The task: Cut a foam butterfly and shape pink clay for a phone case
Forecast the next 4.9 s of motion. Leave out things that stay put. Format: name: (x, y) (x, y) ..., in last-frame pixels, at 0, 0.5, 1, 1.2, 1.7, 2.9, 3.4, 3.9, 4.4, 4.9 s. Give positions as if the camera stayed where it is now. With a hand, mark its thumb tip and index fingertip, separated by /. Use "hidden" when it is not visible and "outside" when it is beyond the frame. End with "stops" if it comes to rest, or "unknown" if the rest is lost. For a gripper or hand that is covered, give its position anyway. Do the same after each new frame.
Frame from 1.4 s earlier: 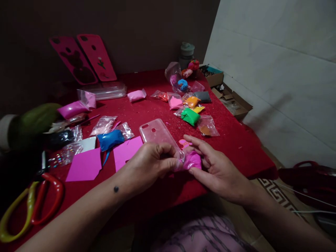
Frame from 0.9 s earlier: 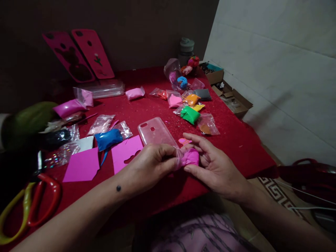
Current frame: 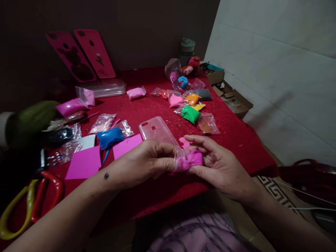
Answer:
plastic bag of bright pink clay: (189, 159) (188, 167) (193, 159) (193, 157) (221, 143) (197, 153) (192, 155) (193, 156) stops
left hand: (186, 165)/(182, 169) (180, 183)/(167, 186) (179, 152)/(174, 159) (179, 152)/(173, 157) (171, 141)/(171, 150) (185, 153)/(186, 154) (179, 155)/(185, 160) (181, 157)/(188, 158) (189, 159)/(187, 164) (188, 159)/(184, 170)
right hand: (189, 167)/(183, 139) (187, 172)/(180, 142) (192, 169)/(186, 140) (193, 167)/(187, 139) (218, 148)/(218, 134) (199, 159)/(195, 141) (194, 161)/(188, 145) (195, 161)/(188, 148) stops

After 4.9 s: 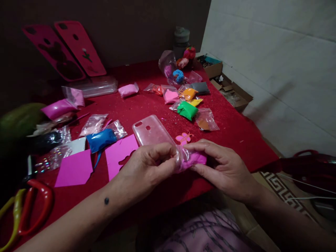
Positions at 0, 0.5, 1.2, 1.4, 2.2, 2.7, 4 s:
left hand: (184, 161)/(180, 173) (186, 165)/(183, 170) (185, 165)/(190, 167) (187, 165)/(183, 172) (184, 161)/(180, 172) (187, 170)/(188, 177) (191, 171)/(182, 181)

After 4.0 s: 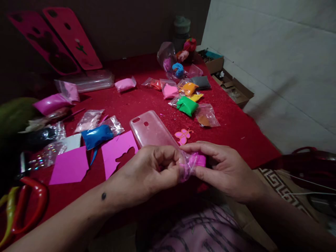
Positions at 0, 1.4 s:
plastic bag of bright pink clay: (192, 162) (219, 137)
left hand: (190, 169)/(181, 179) (161, 148)/(168, 140)
right hand: (189, 166)/(180, 149) (220, 141)/(215, 129)

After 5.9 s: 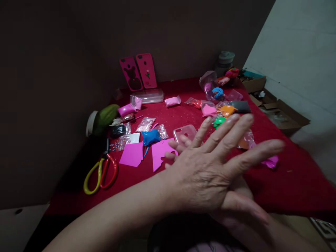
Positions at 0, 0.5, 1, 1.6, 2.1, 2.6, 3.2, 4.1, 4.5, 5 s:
small piece of pink clay: hidden (209, 165) (207, 167) (205, 170) (209, 171) (223, 163) (207, 144) (197, 133) (199, 134) (198, 136)
left hand: (285, 243)/(280, 157) (200, 122)/(207, 103) (290, 177)/(254, 117) (200, 125)/(207, 111) (193, 116)/(209, 111) (216, 159)/(230, 157) (213, 147)/(208, 130) (201, 130)/(200, 132) (204, 133)/(199, 140) (200, 131)/(200, 139)
right hand: (218, 137)/(195, 131) (207, 137)/(198, 130) (233, 147)/(212, 135) (223, 129)/(191, 120) (228, 128)/(192, 121) (244, 122)/(205, 122) (207, 148)/(205, 148) (195, 133)/(198, 137) (198, 138)/(197, 138) (197, 139)/(198, 140)

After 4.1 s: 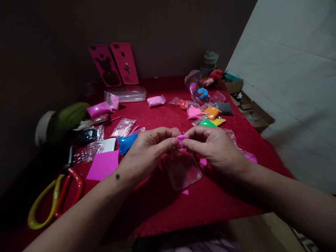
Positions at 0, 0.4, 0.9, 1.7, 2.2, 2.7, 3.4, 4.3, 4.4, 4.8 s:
small piece of pink clay: (181, 141) (183, 142) (182, 144) (185, 148) (187, 146) (187, 148) (182, 149) (184, 146) stops
left hand: (185, 138)/(184, 139) (188, 141)/(184, 149) (185, 139)/(184, 148) (186, 140)/(181, 131) stops
right hand: (179, 141)/(182, 145) (182, 146)/(182, 146) (181, 148)/(183, 148) (183, 149)/(189, 155) (182, 148)/(188, 153) (183, 153)/(188, 160) (183, 152)/(183, 158) (184, 152)/(185, 155) (183, 150)/(186, 156) (181, 156)/(182, 158)

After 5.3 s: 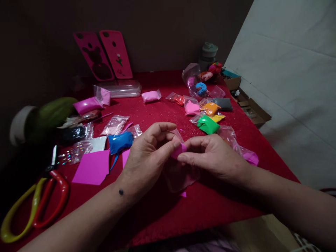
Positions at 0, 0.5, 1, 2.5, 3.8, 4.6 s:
left hand: (184, 140)/(178, 129) (186, 143)/(179, 129) (189, 147)/(182, 132) (183, 142)/(176, 127) (185, 142)/(179, 128) (180, 136)/(176, 127)
right hand: (176, 158)/(178, 162) (181, 142)/(184, 152) (182, 138)/(182, 143) (179, 155)/(180, 138) (179, 153)/(178, 137) (180, 152)/(180, 134)

